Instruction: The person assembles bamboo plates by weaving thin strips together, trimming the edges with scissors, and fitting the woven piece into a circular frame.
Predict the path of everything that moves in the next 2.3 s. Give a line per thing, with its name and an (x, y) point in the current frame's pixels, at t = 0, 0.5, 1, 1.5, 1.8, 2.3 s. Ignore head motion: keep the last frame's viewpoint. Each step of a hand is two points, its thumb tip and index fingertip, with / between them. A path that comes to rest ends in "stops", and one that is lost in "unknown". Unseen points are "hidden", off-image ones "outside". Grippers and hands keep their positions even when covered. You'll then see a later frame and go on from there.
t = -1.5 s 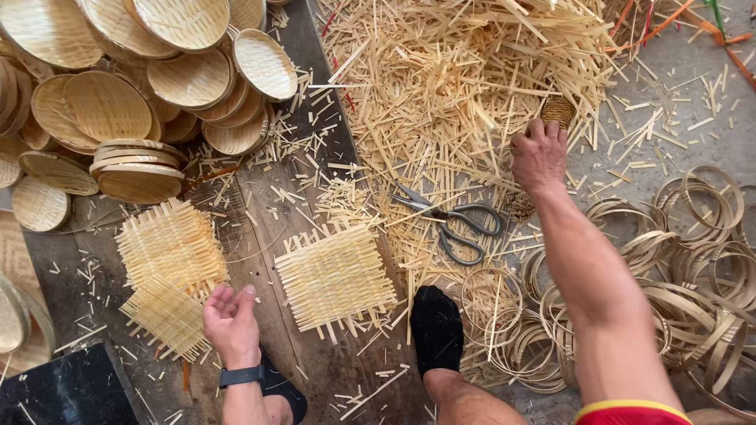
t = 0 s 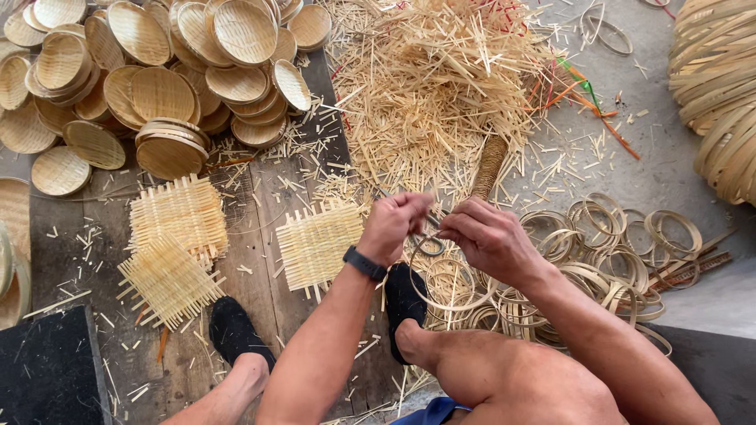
thin bamboo ring frame: (450, 270) (449, 263) (405, 242) (352, 229) (338, 229) (325, 223)
left hand: (427, 195)/(432, 199) (411, 151)/(424, 209) (320, 127)/(347, 187) (308, 190)/(315, 208) (321, 204)/(324, 219) (289, 200)/(297, 212)
right hand: (444, 232)/(445, 223) (434, 224)/(437, 212) (368, 193)/(372, 194) (377, 178)/(366, 198) (354, 194)/(368, 214) (352, 205)/(351, 211)

